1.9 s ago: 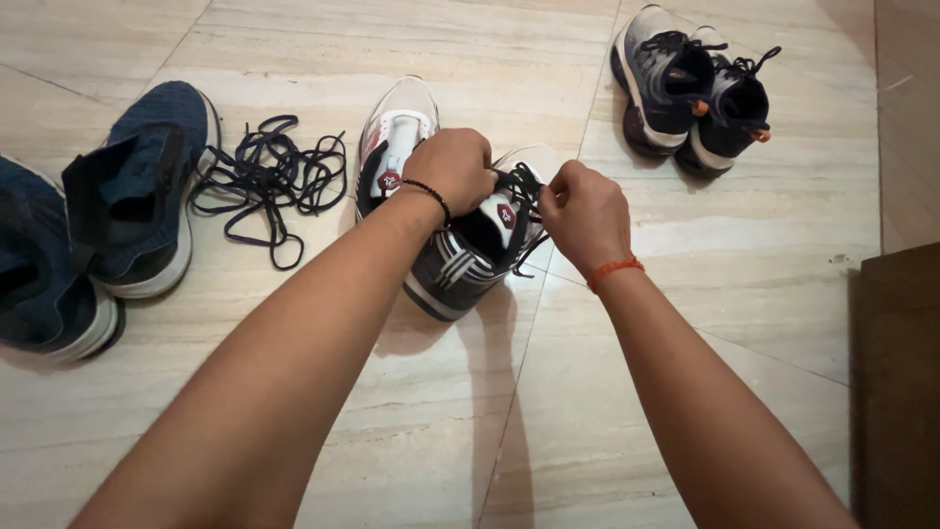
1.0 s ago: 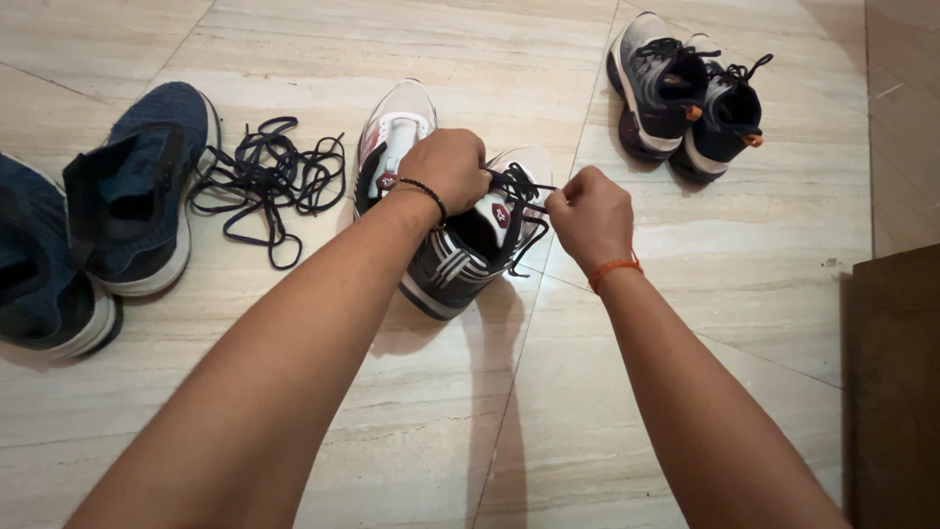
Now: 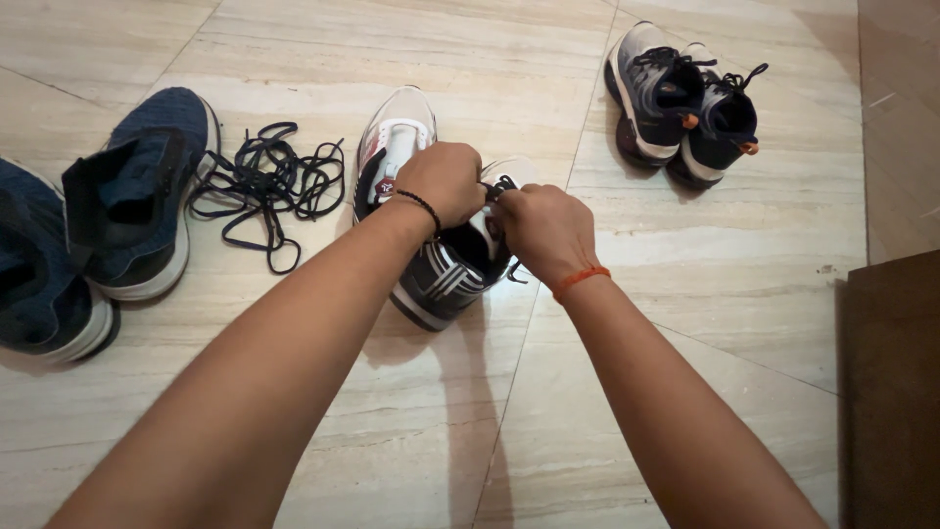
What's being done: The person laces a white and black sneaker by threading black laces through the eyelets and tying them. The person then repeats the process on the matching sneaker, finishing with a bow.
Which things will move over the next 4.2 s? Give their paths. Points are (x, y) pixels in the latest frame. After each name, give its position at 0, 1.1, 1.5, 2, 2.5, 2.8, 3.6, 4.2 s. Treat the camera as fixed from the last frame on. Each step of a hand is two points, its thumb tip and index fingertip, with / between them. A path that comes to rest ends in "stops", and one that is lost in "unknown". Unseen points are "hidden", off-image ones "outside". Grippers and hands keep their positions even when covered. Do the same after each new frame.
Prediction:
white and black sneaker: (463, 247) (463, 249) (478, 245) (497, 243) (484, 259) (464, 250) (490, 247) (495, 253)
black shoelace: (501, 191) (503, 188) (516, 188) (533, 184) (516, 198) (482, 190) (510, 211) (521, 219)
left hand: (475, 191)/(472, 188) (478, 191)/(476, 185) (487, 188)/(488, 182) (500, 182)/(499, 178) (494, 201)/(499, 199) (451, 183)/(446, 182) (481, 219)/(478, 213) (507, 229)/(502, 211)
right hand: (495, 211)/(504, 216) (500, 201)/(505, 201) (521, 198)/(536, 204) (537, 194)/(555, 203) (504, 216)/(514, 220) (494, 211)/(507, 223) (519, 236)/(534, 251) (515, 257)/(519, 264)

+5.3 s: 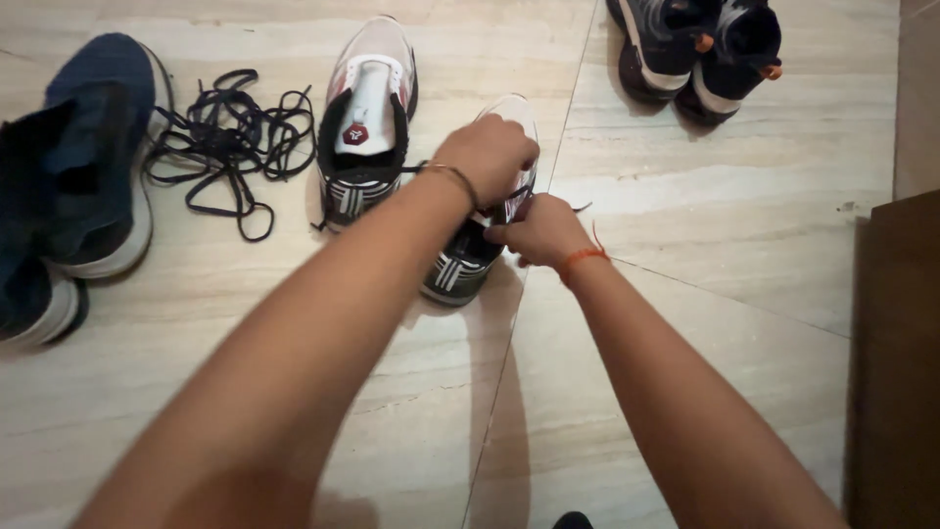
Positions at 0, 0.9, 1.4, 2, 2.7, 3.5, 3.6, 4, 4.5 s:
white and black sneaker: (482, 213) (497, 203) (497, 201) (493, 198) (487, 192) (549, 188) (561, 189) (492, 176) (471, 200)
black shoelace: (519, 188) (500, 140) (497, 121) hidden hidden (502, 128) (536, 150) (500, 137) (485, 142)
left hand: (504, 168)/(517, 161) (507, 189)/(514, 158) (494, 125)/(478, 111) (503, 145)/(506, 143) (484, 123)/(493, 109) (377, 50)/(364, 65) (406, 129)/(382, 122) (489, 166)/(482, 140) (515, 158)/(494, 152)
right hand: (490, 234)/(511, 244) (546, 177)/(542, 185) (535, 159)/(542, 164) (528, 157)/(535, 156) (519, 155)/(530, 152) (597, 167)/(607, 171) (593, 172)/(604, 170) (534, 173)/(545, 170) (491, 174)/(502, 158)

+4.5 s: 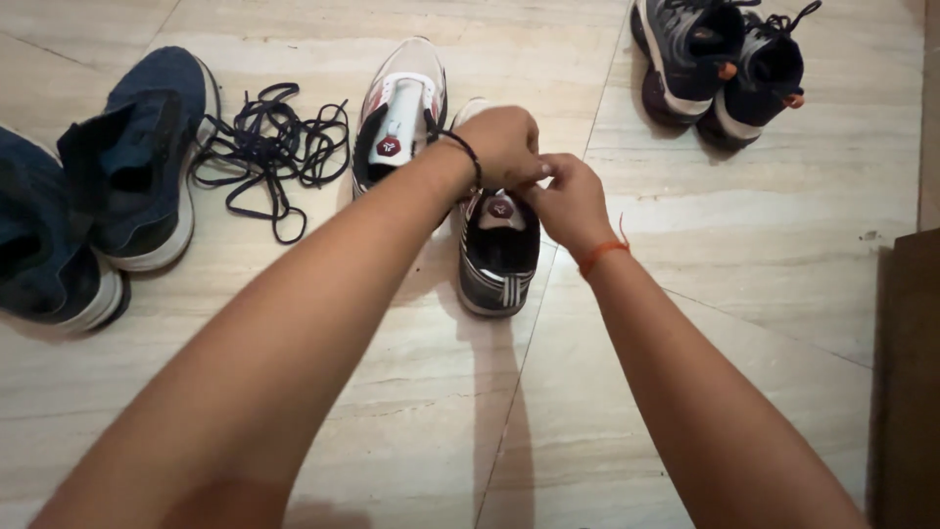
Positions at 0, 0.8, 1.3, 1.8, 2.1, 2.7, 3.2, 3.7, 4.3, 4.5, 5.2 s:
black shoelace: (514, 156) (493, 162) (507, 153) (504, 180) (492, 174) (492, 174) (492, 174) (507, 188) (504, 178) stops
left hand: (541, 172)/(520, 165) (464, 189)/(458, 173) (504, 172)/(502, 164) (454, 193)/(415, 241) (430, 109)/(416, 102) (504, 247)/(503, 236) (717, 356)/(689, 330) (507, 203)/(491, 172) (478, 204)/(493, 170) (492, 204)/(494, 190) (289, 39)/(244, 56)
right hand: (516, 186)/(527, 171) (516, 188)/(510, 166) (535, 143)/(527, 153) (689, 197)/(703, 199) (574, 188)/(574, 176) (507, 208)/(525, 199) (722, 150)/(691, 165) (517, 202)/(522, 192) (526, 213)/(534, 200) (525, 216)/(531, 200) (542, 224)/(549, 195)

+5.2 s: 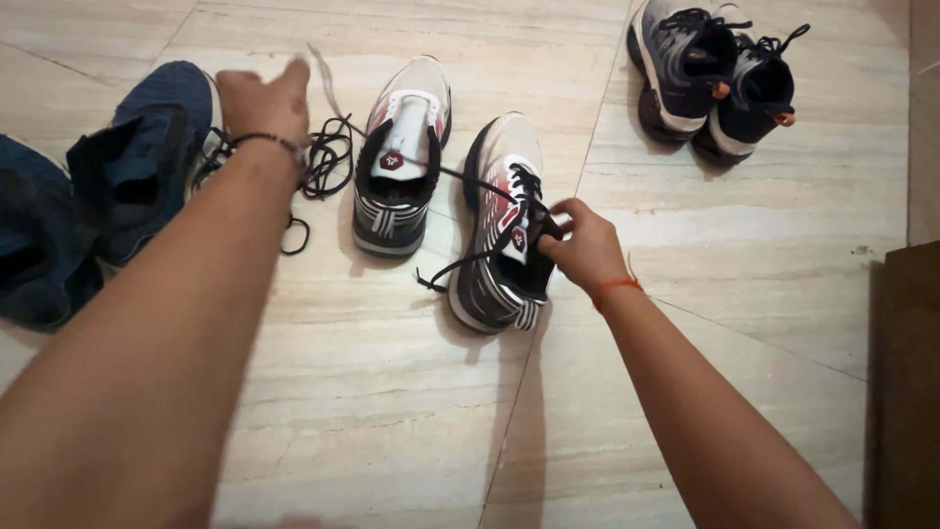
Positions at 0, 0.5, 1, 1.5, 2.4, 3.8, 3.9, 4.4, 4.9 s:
white and black sneaker: (501, 223) (485, 233) (481, 221) (480, 227) (496, 229) (496, 231) (492, 236) (486, 248) (485, 246)
black shoelace: (507, 188) (506, 188) (504, 183) (499, 189) (527, 192) (521, 197) (519, 194) (531, 213) (536, 214)
left hand: (300, 60)/(255, 76) (499, 221)/(486, 201) (471, 191)/(471, 167) (467, 216)/(463, 203) (469, 193)/(471, 199) (489, 211)/(487, 208) (498, 207)/(490, 205) (488, 213)/(483, 211) (485, 214)/(487, 211)
right hand: (543, 241)/(550, 212) (513, 217)/(515, 212) (509, 201)/(510, 204) (509, 203)/(512, 203) (569, 171)/(542, 188) (496, 227)/(521, 222) (496, 210)/(516, 200) (547, 205)/(550, 201) (575, 219)/(573, 236)

